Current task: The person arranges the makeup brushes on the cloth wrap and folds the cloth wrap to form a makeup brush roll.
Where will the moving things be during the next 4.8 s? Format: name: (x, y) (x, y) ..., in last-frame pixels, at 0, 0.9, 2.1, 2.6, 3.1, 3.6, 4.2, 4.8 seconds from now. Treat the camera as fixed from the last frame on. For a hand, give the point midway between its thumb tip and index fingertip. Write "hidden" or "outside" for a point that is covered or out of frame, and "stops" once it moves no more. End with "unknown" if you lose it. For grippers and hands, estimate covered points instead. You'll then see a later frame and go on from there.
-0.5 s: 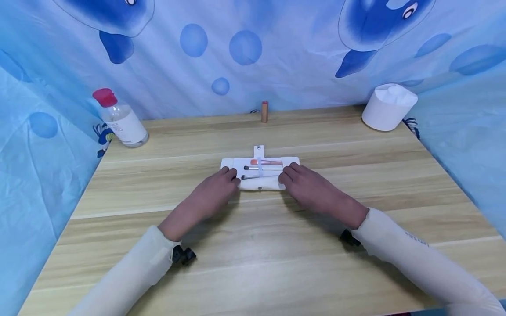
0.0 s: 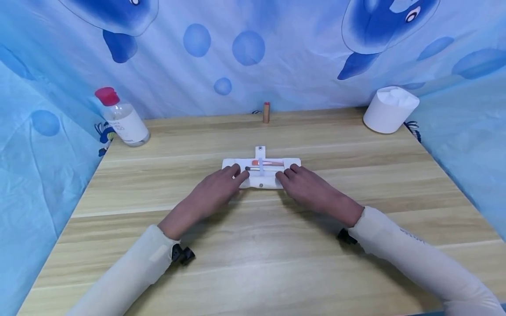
left hand: (238, 185) (234, 177) (242, 167) (242, 169) (241, 181) (248, 178) stops
right hand: (284, 181) (282, 174) (279, 164) (275, 161) (277, 175) (264, 174) (259, 172) (260, 177)

